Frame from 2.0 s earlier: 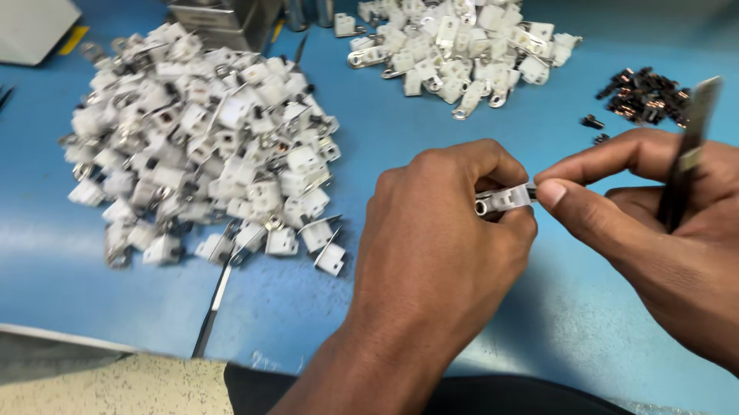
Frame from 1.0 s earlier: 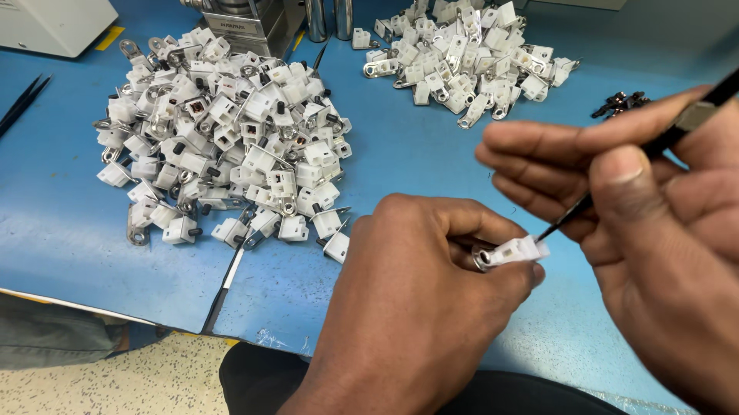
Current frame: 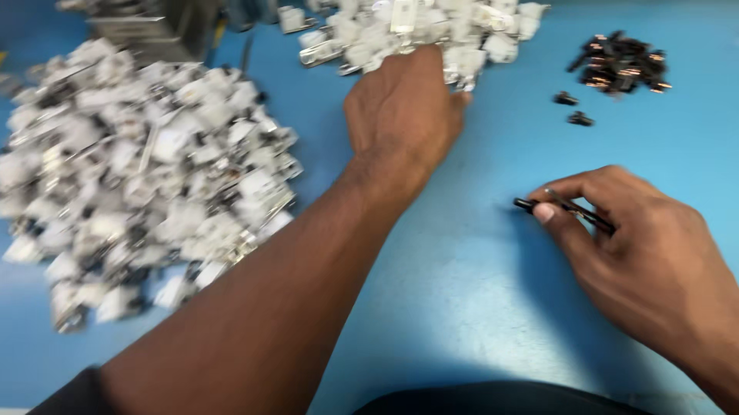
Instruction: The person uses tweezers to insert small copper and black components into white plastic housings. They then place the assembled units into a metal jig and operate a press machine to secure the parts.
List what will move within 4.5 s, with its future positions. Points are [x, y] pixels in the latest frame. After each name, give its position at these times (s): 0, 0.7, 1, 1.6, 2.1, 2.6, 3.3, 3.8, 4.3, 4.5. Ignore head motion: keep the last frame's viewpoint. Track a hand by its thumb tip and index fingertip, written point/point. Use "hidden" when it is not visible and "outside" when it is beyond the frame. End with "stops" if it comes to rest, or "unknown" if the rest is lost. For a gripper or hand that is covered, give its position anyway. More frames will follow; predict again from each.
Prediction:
black tweezers: [581, 212] [709, 193] [637, 243] [636, 144] [617, 160] [598, 201] [630, 191] [649, 219] [622, 213] [594, 221]
white plastic housing with metal tab: [303, 221] [340, 202] stops
white plastic housing with metal tab: [462, 83] [488, 226] [474, 236] [483, 243] [469, 245] [397, 235] [309, 223] stops
white plastic housing with metal tab: hidden hidden hidden hidden hidden hidden [478, 165] [502, 250] [491, 261] [492, 267]
small black and copper insert: [525, 205] [526, 188] [521, 199] [508, 229] hidden hidden hidden hidden hidden hidden
small black and copper insert: [573, 220] [573, 220] [573, 220] [573, 220] [566, 208] [563, 201] [556, 200] [538, 237] [527, 251] [515, 252]
left hand: [456, 97]/[432, 77] [521, 240]/[499, 220] [510, 248]/[483, 232] [503, 267]/[488, 242] [470, 265]/[465, 246] [325, 166]/[310, 137] [460, 191]/[449, 173] [512, 279]/[511, 256] [497, 298]/[488, 259] [513, 296]/[505, 257]
right hand: [550, 210]/[551, 200] [572, 176]/[555, 170] [529, 235]/[509, 216] [672, 93]/[604, 85] [633, 145]/[613, 126] [550, 215]/[559, 195] [567, 210]/[572, 204] [553, 251]/[565, 209] [536, 267]/[549, 229] [532, 280]/[537, 226]

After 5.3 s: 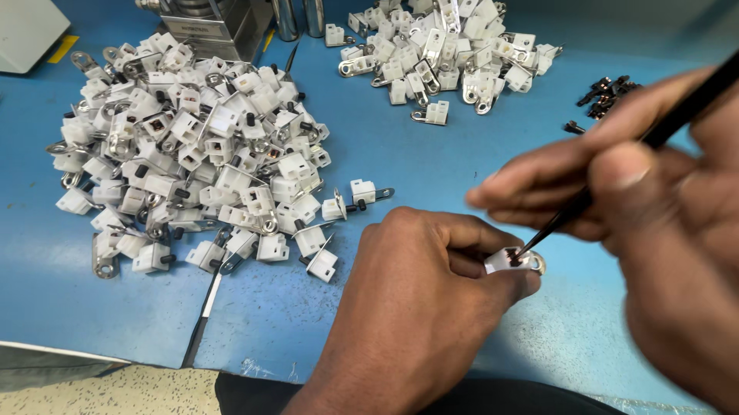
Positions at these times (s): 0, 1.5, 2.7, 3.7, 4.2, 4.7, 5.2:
black tweezers: [635, 153] [624, 161] [588, 183] [615, 107] [585, 191] [633, 189] [624, 230]
white plastic housing with metal tab: [512, 262] [386, 242] [386, 242] [386, 242] [386, 242] hidden hidden
white plastic housing with metal tab: [434, 113] [442, 110] [468, 247] [359, 188] [355, 197] [351, 205] [347, 214]
white plastic housing with metal tab: hidden hidden hidden hidden [424, 87] [450, 166] [484, 229]
small black and copper insert: [513, 258] [395, 257] [395, 257] [395, 257] [395, 257] hidden hidden
small black and copper insert: hidden [587, 153] [485, 239] hidden hidden hidden hidden
small black and copper insert: [574, 128] [574, 128] hidden hidden hidden [560, 199] [496, 218]
left hand: [529, 281]/[510, 265] [436, 123]/[436, 83] [509, 255]/[483, 251] [373, 196]/[360, 159] [435, 93]/[402, 76] [463, 177]/[451, 140] [517, 264]/[495, 237]
right hand: [613, 151]/[589, 144] [586, 172]/[610, 160] [567, 161]/[537, 160] [580, 126]/[591, 111] [555, 206]/[563, 205] [569, 180]/[567, 182] [519, 237]/[515, 223]

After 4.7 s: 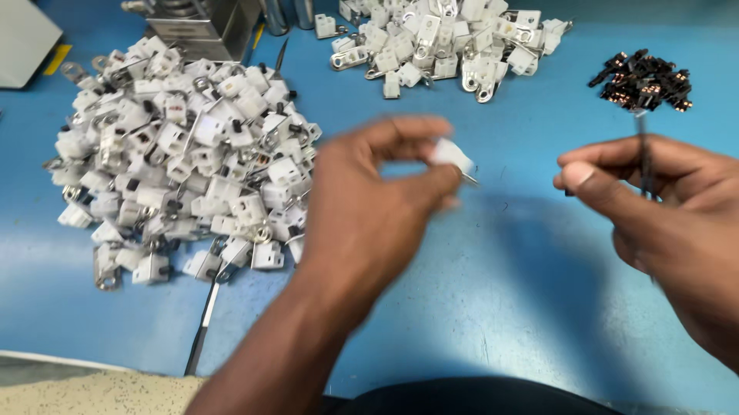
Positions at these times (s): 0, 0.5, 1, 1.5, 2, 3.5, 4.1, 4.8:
black tweezers: [647, 179] [631, 232] [682, 253] [621, 182] [551, 141] [503, 171] [502, 180] [563, 179]
white plastic housing with metal tab: [451, 158] [485, 231] [473, 263] [503, 252] [463, 256] [390, 203] stops
small black and copper insert: [569, 188] [497, 216] [479, 248] [498, 238] [471, 242] [388, 208] [388, 208] hidden
left hand: [458, 176]/[446, 136] [512, 273]/[492, 239] [488, 308]/[470, 275] [511, 294]/[491, 255] [452, 313]/[444, 277] [250, 216]/[169, 159] [280, 229]/[118, 163] [124, 240]/[107, 217]
right hand: [577, 171]/[575, 173] [517, 240]/[513, 225] [510, 270]/[500, 261] [613, 163]/[579, 159] [512, 128]/[501, 104] [494, 189]/[493, 163] [492, 187]/[486, 168] [561, 198]/[589, 177]

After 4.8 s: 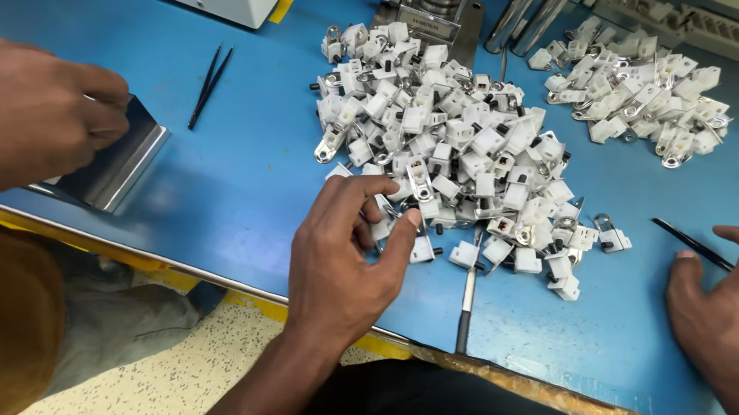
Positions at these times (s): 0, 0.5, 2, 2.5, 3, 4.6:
left hand: [418, 218]/[398, 192] [409, 208]/[379, 204] [352, 188]/[338, 219] [303, 217]/[312, 231] [219, 160]/[227, 154] unknown

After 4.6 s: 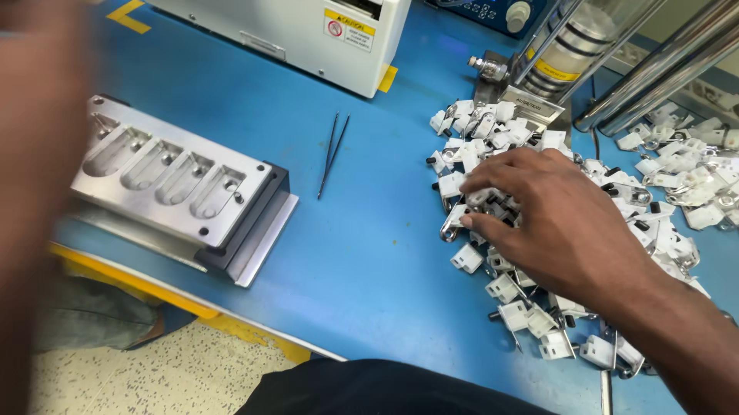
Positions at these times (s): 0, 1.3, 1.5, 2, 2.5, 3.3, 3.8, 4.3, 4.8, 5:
white plastic housing with metal tab: hidden [407, 294] [183, 185] [113, 126] [84, 131] stops
white plastic housing with metal tab: hidden [484, 334] [500, 334] [419, 260] [123, 133] [100, 135] [82, 137] stops
white plastic housing with metal tab: hidden hidden hidden hidden hidden [468, 231] [117, 139] [168, 158] stops
white plastic housing with metal tab: hidden hidden hidden hidden hidden hidden hidden [483, 200] [250, 161] [229, 176]
right hand: [468, 221]/[469, 195] [491, 360]/[483, 315] [506, 364]/[503, 324] [415, 261]/[430, 252] [107, 97]/[159, 131] [459, 238]/[472, 220] [185, 172]/[209, 141] [468, 219]/[474, 198] [243, 129]/[273, 157] [209, 147]/[248, 164]

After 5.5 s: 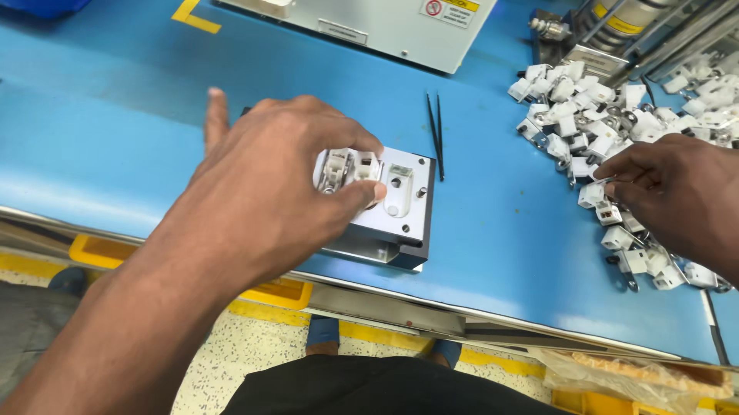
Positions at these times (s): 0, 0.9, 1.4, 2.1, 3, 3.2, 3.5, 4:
white plastic housing with metal tab: [593, 194] [451, 149] [405, 174] [410, 179] hidden hidden hidden [394, 173]
white plastic housing with metal tab: hidden hidden hidden [573, 256] [494, 195] [406, 190] [366, 200] [396, 215]
left hand: [371, 189]/[370, 154] [385, 164]/[386, 128] [429, 190]/[407, 164] [427, 203]/[420, 166] [475, 174]/[455, 163] [386, 155]/[415, 176] [333, 172]/[363, 183] [414, 245]/[408, 191]
right hand: [605, 187]/[604, 173] [498, 147]/[483, 156] [528, 236]/[533, 220] [592, 253]/[596, 243] [517, 176]/[512, 160] [435, 205]/[432, 147] [395, 233]/[380, 176] [459, 217]/[453, 166]

